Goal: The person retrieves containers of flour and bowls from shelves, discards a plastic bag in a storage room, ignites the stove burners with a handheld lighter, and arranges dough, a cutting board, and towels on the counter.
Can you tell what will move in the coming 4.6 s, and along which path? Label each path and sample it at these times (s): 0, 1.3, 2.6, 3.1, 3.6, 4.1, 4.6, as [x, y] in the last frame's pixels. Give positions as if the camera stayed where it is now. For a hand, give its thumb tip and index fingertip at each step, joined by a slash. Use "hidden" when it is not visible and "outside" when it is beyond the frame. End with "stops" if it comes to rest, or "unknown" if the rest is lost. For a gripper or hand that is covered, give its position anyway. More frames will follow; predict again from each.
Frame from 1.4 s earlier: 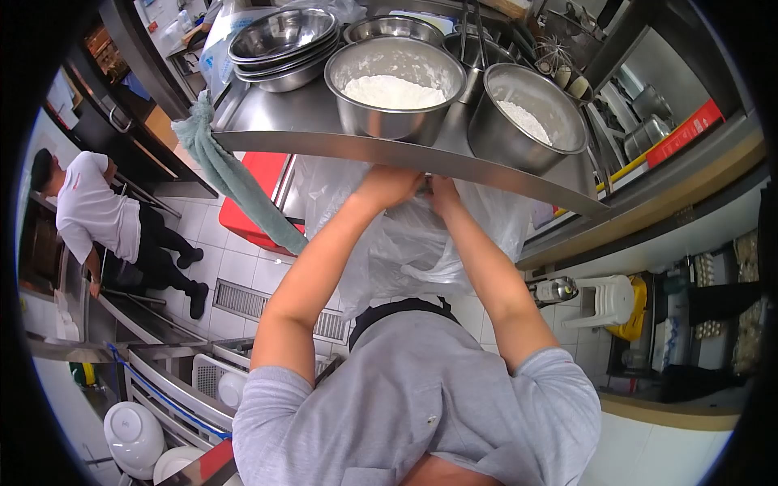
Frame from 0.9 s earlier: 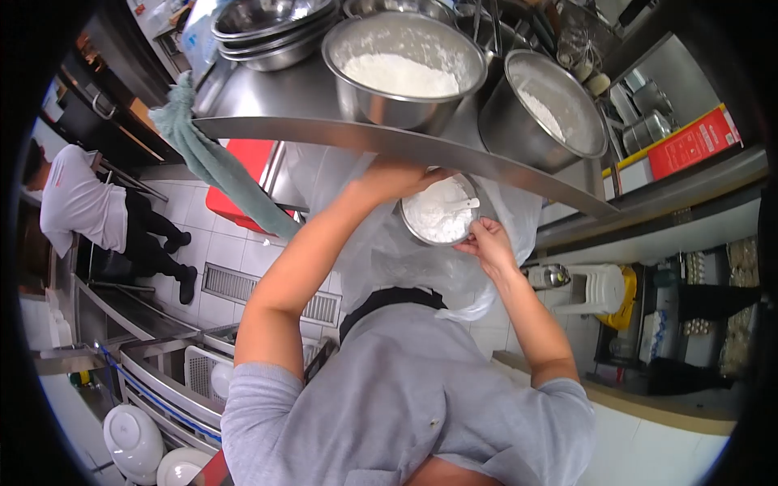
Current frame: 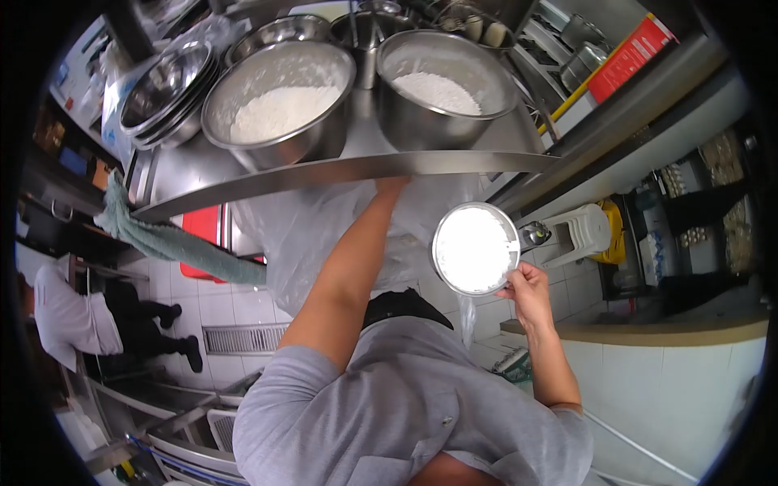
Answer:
clear plastic bag: [328, 237] [353, 245] [307, 244] [344, 252] [321, 250] [332, 253] [320, 259]
steel container of off-white granules: hidden hidden [417, 273] [459, 225] [435, 199] stops
left hand: [405, 164]/[401, 161] [296, 192]/[296, 198] [389, 214]/[413, 185] [359, 239]/[367, 230] [284, 251]/[290, 228] [351, 200]/[346, 178] [266, 219]/[264, 192]
right hand: [508, 271]/[506, 277] [447, 172]/[451, 173] [464, 275]/[465, 284] [491, 246]/[488, 252] [458, 210]/[459, 222] [363, 291]/[359, 287] [319, 184]/[322, 172]

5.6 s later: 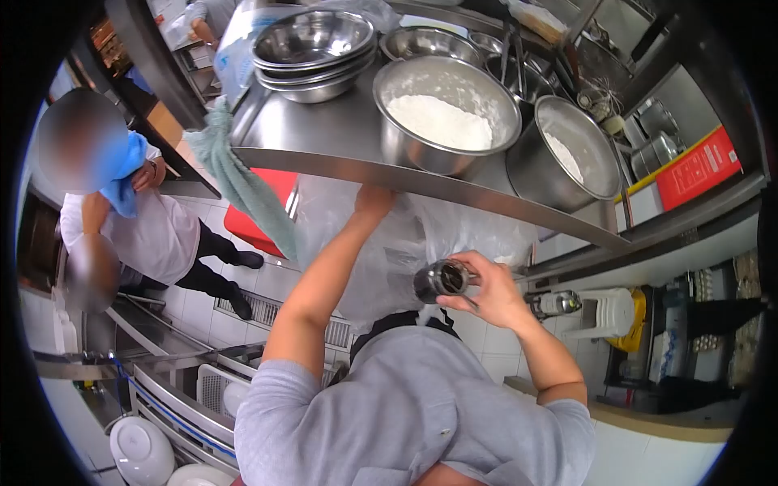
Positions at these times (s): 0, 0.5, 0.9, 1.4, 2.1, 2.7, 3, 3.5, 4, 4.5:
clear plastic bag: [395, 249] [384, 260] [398, 272] [375, 272] [394, 272] [383, 257] [374, 259] [386, 270] [562, 322] [652, 352]
small cup of dark sauce: [442, 281] [522, 237] hidden hidden [413, 232] hidden hidden hidden hidden hidden
steel cup with orange contents: hidden hidden [378, 238] [463, 236] hidden hidden hidden hidden hidden hidden
left hand: [394, 185]/[390, 175] [350, 202]/[344, 195] [358, 253]/[349, 239] [434, 250]/[427, 236] [432, 177]/[431, 168] [391, 198]/[389, 180] [362, 231]/[361, 217] [425, 289]/[427, 270] [579, 353]/[584, 336] [634, 337]/[649, 317]
right hand: [442, 300]/[453, 260] [512, 245]/[535, 225] [448, 196]/[456, 188] [415, 222]/[410, 209] [401, 246]/[413, 223] [426, 202]/[433, 193] [422, 201]/[423, 200] [425, 268]/[410, 272] [566, 328]/[564, 324] [653, 348]/[663, 345]

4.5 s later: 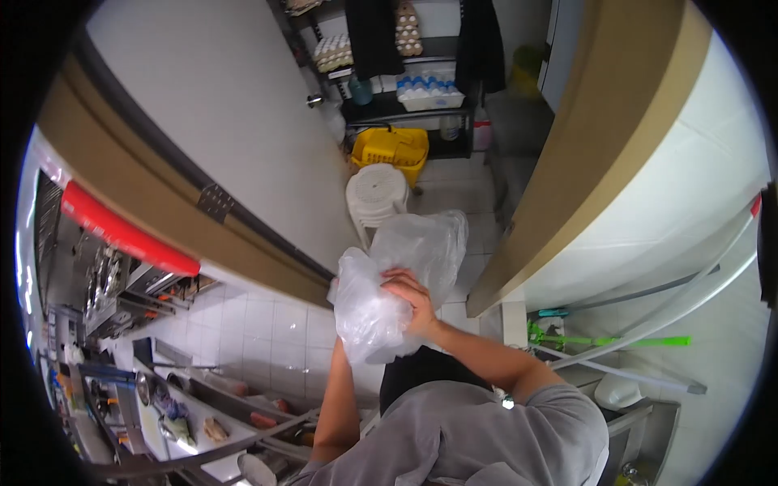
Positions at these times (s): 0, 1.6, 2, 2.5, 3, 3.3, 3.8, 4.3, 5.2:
clear plastic bag: [395, 282] [569, 21] hidden hidden hidden hidden hidden hidden hidden
left hand: [374, 313]/[341, 284] [377, 200]/[373, 202] [421, 184]/[416, 196] [400, 247]/[399, 258] [435, 316]/[441, 324] [427, 383]/[431, 385] outside outside unknown
right hand: [383, 312]/[372, 300] [505, 47]/[517, 48] [445, 91]/[449, 88] [402, 157]/[406, 157] [362, 290]/[362, 291] [324, 378]/[326, 382] [260, 459]/[262, 458] [296, 455]/[293, 452] outside

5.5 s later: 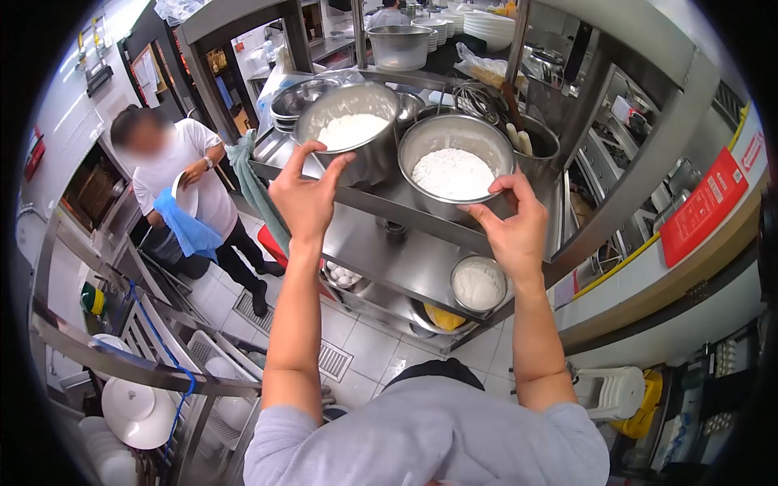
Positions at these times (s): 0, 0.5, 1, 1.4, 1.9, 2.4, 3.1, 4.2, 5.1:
steel cup with orange contents: hidden hidden [368, 210] [368, 210] [368, 210] [374, 205] [349, 247] hidden hidden
flour-smeared steel pot of flour: [349, 131] [237, 246] [324, 313] [395, 263] [426, 258] [417, 272] [417, 272] [417, 272] hidden
steel pot of lumpy white starch: [456, 168] [422, 242] [437, 254] [444, 217] hidden hidden hidden hidden hidden
left hand: [342, 157]/[323, 153] [203, 310]/[186, 302] [327, 345]/[307, 337] [387, 296]/[372, 283] [417, 287]/[406, 274] [388, 320]/[371, 297] [315, 373]/[296, 365] [531, 367]/[518, 355] [577, 233]/[573, 230]
right hand: [468, 206]/[496, 191] [436, 287]/[465, 244] [421, 262]/[438, 258] [434, 231]/[448, 228] [449, 231]/[458, 226] [392, 210]/[394, 204] [367, 238]/[368, 229] [538, 356]/[540, 355] [592, 290]/[587, 296]

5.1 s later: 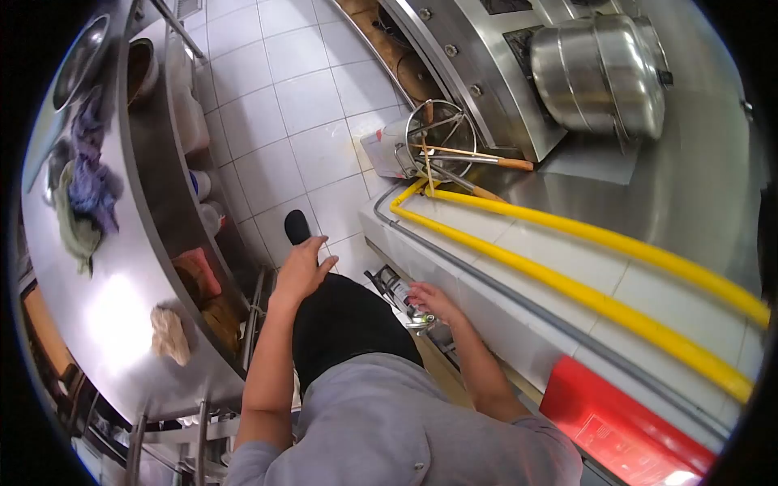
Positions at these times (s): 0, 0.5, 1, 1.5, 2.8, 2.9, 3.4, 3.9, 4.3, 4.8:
blue handheld lighter: hidden hidden hidden hidden [512, 55] [513, 55] [511, 51] [511, 52] [513, 57] [483, 77]
right hand: [413, 287]/[409, 285] [349, 181]/[349, 196] [332, 63]/[337, 67] unknown

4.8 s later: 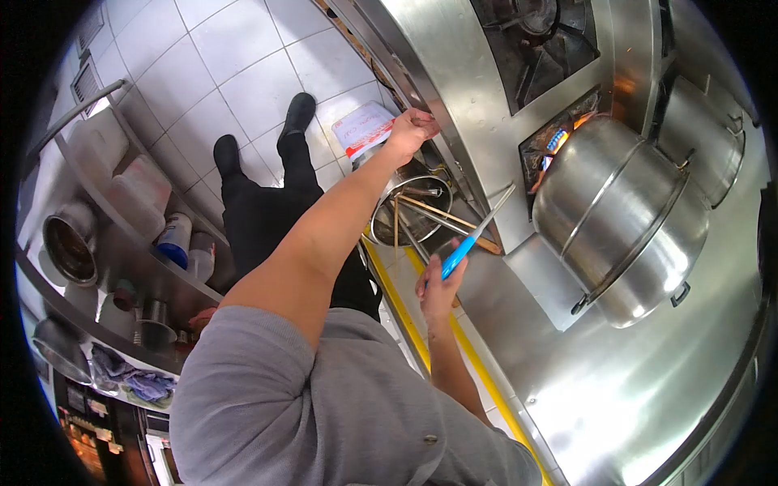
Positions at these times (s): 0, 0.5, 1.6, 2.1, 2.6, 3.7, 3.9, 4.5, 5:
blue handheld lighter: [461, 253] [461, 275] [607, 116] hidden hidden [687, 90] hidden hidden hidden
left hand: [434, 129]/[432, 118] [454, 159]/[458, 160] [396, 63]/[406, 72] [401, 52]/[407, 55] outside unknown
right hand: [437, 256]/[454, 242] [441, 280]/[460, 268] [581, 124]/[605, 117] [670, 2]/[668, 6] unknown

